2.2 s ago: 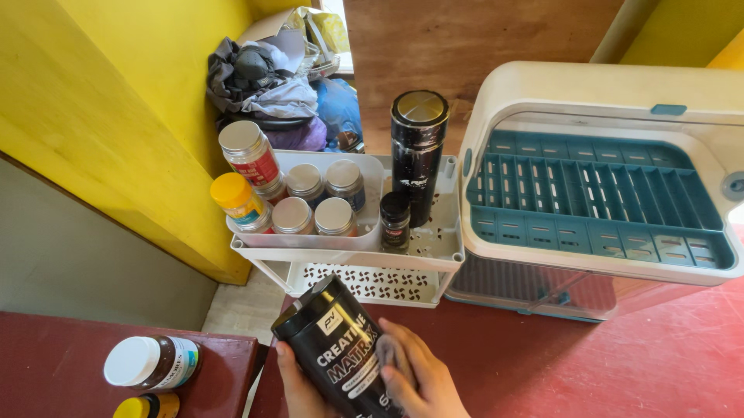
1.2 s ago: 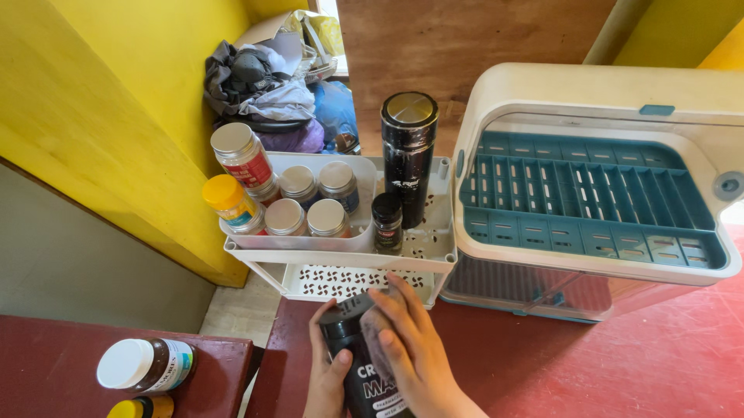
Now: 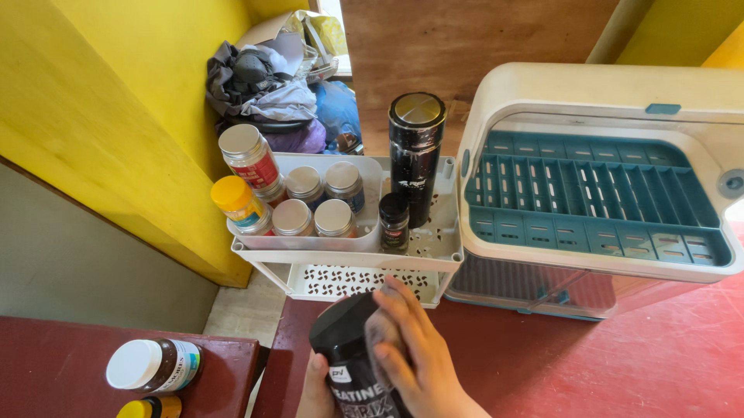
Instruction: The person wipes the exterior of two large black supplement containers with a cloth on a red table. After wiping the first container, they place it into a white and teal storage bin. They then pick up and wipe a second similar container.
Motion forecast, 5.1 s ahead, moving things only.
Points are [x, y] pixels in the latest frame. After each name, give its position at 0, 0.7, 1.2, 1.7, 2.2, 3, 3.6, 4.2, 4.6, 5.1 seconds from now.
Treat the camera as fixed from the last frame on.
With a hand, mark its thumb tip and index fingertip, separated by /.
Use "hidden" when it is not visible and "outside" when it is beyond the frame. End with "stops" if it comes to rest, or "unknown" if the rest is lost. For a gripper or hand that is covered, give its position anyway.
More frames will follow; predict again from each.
black Creatine Matrix tub: [359, 362] [358, 362] [341, 356] [348, 361] [369, 366] [341, 351] [308, 371] [279, 371] [299, 388] [288, 371]
gray cloth: [384, 337] [392, 332] [383, 350] [393, 345] [395, 321] [361, 340] [330, 346] [331, 363] [312, 342] [328, 347]
left hand: [317, 350]/[351, 309] [310, 338]/[342, 308] [280, 341]/[322, 314] [283, 344]/[331, 316] [315, 355]/[353, 311] [323, 365]/[301, 300] [295, 383]/[291, 310] [238, 384]/[250, 309] [298, 415]/[259, 310] [287, 414]/[228, 325]
right hand: [375, 346]/[381, 293] [385, 344]/[388, 299] [378, 365]/[376, 319] [391, 343]/[386, 307] [397, 313]/[390, 279] [356, 354]/[352, 304] [325, 351]/[328, 304] [331, 345]/[317, 325] [303, 340]/[301, 306] [324, 340]/[323, 309]

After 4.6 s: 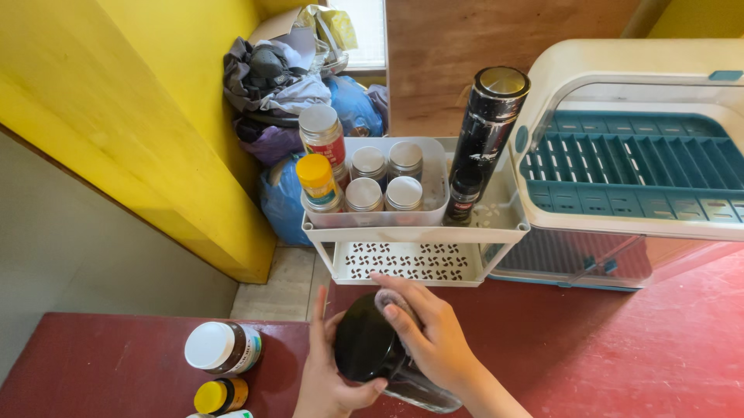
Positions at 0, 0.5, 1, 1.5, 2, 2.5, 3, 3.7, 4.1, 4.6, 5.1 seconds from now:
black Creatine Matrix tub: [384, 354] [368, 341] [377, 358] [378, 353] [360, 327] [354, 327] [365, 348] [360, 354] [364, 352] [347, 345] [339, 341]
gray cloth: [395, 309] [409, 314] [411, 310] [407, 300] [410, 303] [403, 306] [388, 301] [383, 316] [400, 317] [383, 333] [386, 365]
left hand: [386, 379]/[326, 288] [372, 381]/[303, 301] [391, 404]/[327, 315] [382, 401]/[331, 307] [363, 358]/[305, 310] [358, 357]/[302, 308] [351, 367]/[269, 286] [334, 333]/[340, 294] [320, 326]/[349, 297] [292, 316]/[326, 294] [285, 321]/[306, 291]
right hand: [389, 307]/[378, 277] [405, 306]/[398, 279] [405, 300]/[391, 288] [405, 294]/[391, 294] [408, 297]/[403, 271] [401, 299]/[395, 271] [381, 301]/[369, 287] [384, 314]/[384, 274] [405, 294]/[389, 269] [374, 335]/[377, 294] [372, 374]/[376, 325]

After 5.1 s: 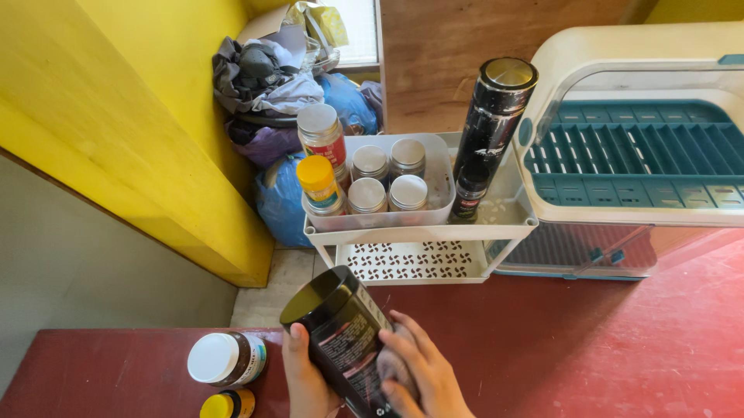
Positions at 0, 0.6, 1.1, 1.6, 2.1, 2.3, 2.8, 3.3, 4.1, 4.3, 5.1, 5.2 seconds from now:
black Creatine Matrix tub: [346, 343] [423, 342] [541, 327] [642, 334] [615, 324] [608, 325] [617, 329] [673, 324] [673, 315] [677, 315] [646, 284] [645, 284]
gray cloth: [395, 366] [460, 335] [544, 311] [632, 311] [619, 295] [627, 313] [613, 303] [634, 293] [666, 276] [669, 250] [717, 244] [722, 243]
white and teal storage bin: [635, 157] [635, 157] [635, 157] [635, 157] [635, 157] [635, 157] [635, 157] [635, 157] [635, 157] [624, 147] [651, 148] [655, 148]
clear plastic bin door: [630, 252] [630, 252] [630, 252] [694, 264] [682, 253] [696, 258] outside stops
clear plastic bin door: [551, 247] [551, 247] [551, 247] [551, 247] [551, 247] [551, 247] [555, 249] [498, 254] [501, 245] stops
left hand: [291, 325]/[310, 293] [372, 323]/[388, 284] [522, 343]/[479, 271] [650, 331]/[598, 284] [605, 308]/[562, 271] [595, 305]/[553, 271] [602, 313]/[560, 272] [686, 326]/[606, 268] [676, 282]/[605, 251] [679, 284]/[610, 254] [633, 250]/[580, 227] [638, 254]/[583, 231]
right hand: [382, 376]/[384, 326] [456, 312]/[423, 301] [551, 314]/[525, 309] [635, 315]/[629, 272] [626, 301]/[620, 269] [636, 321]/[632, 291] [602, 285]/[624, 240] [605, 330]/[600, 313] [664, 275]/[647, 256] [705, 221]/[684, 224] outside/[714, 209] outside/[722, 208]

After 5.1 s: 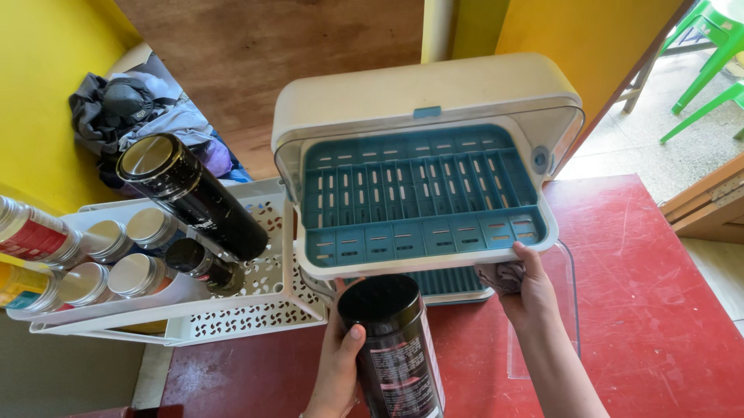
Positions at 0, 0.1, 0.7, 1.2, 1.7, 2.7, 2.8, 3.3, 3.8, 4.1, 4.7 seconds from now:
black Creatine Matrix tub: [391, 346] [392, 345] [390, 355] [359, 368] [365, 354] [410, 307] [409, 300] [385, 296] [374, 295] [367, 295] [301, 314]
gray cloth: [502, 276] [506, 275] [492, 283] [403, 341] [417, 328] [445, 305] [441, 303] [416, 291] [399, 297] [389, 300] [356, 343]
clear plastic bin door: [323, 290] [323, 290] [323, 290] [322, 283] [309, 279] [331, 334] stops
left hand: [355, 320]/[356, 281] [360, 323]/[361, 284] [358, 325]/[362, 290] [307, 344]/[333, 303] [309, 340]/[315, 302] [430, 344]/[371, 304] [407, 347]/[365, 299] [399, 360]/[362, 307] [397, 371]/[368, 330] [403, 376]/[377, 331] outside/[366, 377]
right hand: [520, 243]/[504, 239] [525, 243]/[510, 238] [514, 257]/[504, 253] [376, 356]/[371, 328] [375, 345]/[364, 331] [414, 311]/[432, 269] [415, 303]/[433, 269] [397, 276]/[415, 258] [386, 270]/[388, 269] [389, 273]/[401, 263] [351, 350]/[376, 293]

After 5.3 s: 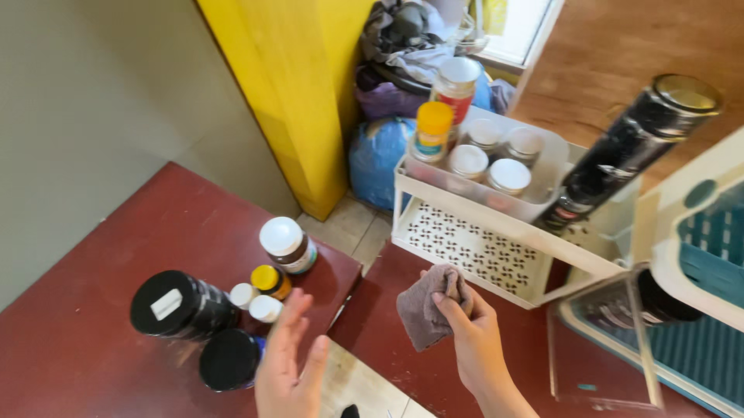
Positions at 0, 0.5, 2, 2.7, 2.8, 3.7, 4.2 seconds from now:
black tub with barcode sticker on lid: [180, 307] [231, 299] [306, 301] [357, 288] [359, 290] [333, 292] [302, 282]
gray cloth: [432, 305] [371, 303] [329, 295] [386, 268] [389, 261] [376, 256] [345, 260]
left hand: [322, 341]/[297, 299] [261, 319]/[203, 286] [307, 295]/[277, 256] [343, 282]/[313, 239] [343, 283]/[314, 242] [321, 300]/[297, 250] [293, 292]/[272, 246]
right hand: [439, 295]/[433, 273] [383, 287]/[378, 278] [333, 301]/[329, 267] [391, 262]/[389, 225] [391, 260]/[388, 225] [384, 243]/[365, 227] [350, 250]/[342, 224]

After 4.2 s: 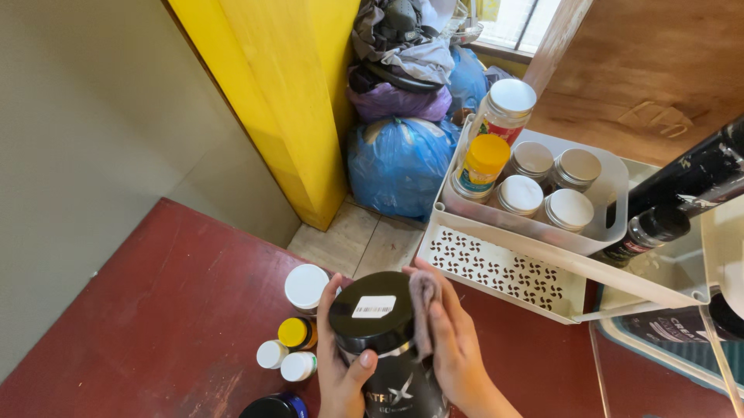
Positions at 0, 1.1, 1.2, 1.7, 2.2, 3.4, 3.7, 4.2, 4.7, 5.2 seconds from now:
black tub with barcode sticker on lid: [386, 346] [374, 357] [366, 350] [361, 342] [356, 334] [327, 330] [335, 329] [358, 329] [362, 335] [369, 338]
gray cloth: [423, 309] [415, 315] [393, 345] [385, 344] [380, 355] [388, 374] [390, 371] [387, 349] [385, 339] [389, 339]
left hand: [370, 351]/[335, 280] [352, 363]/[321, 291] [356, 346]/[316, 289] [355, 343]/[310, 288] [340, 332]/[304, 283] [281, 315]/[260, 277] [291, 317]/[266, 280] [349, 330]/[303, 279] [346, 344]/[309, 280] [350, 351]/[313, 282]
right hand: [431, 301]/[417, 263] [420, 314]/[411, 277] [396, 356]/[396, 306] [380, 375]/[389, 313] [393, 389]/[381, 324] [393, 386]/[388, 336] [393, 380]/[391, 336] [376, 370]/[378, 323] [375, 366]/[379, 319] [379, 362]/[389, 309]

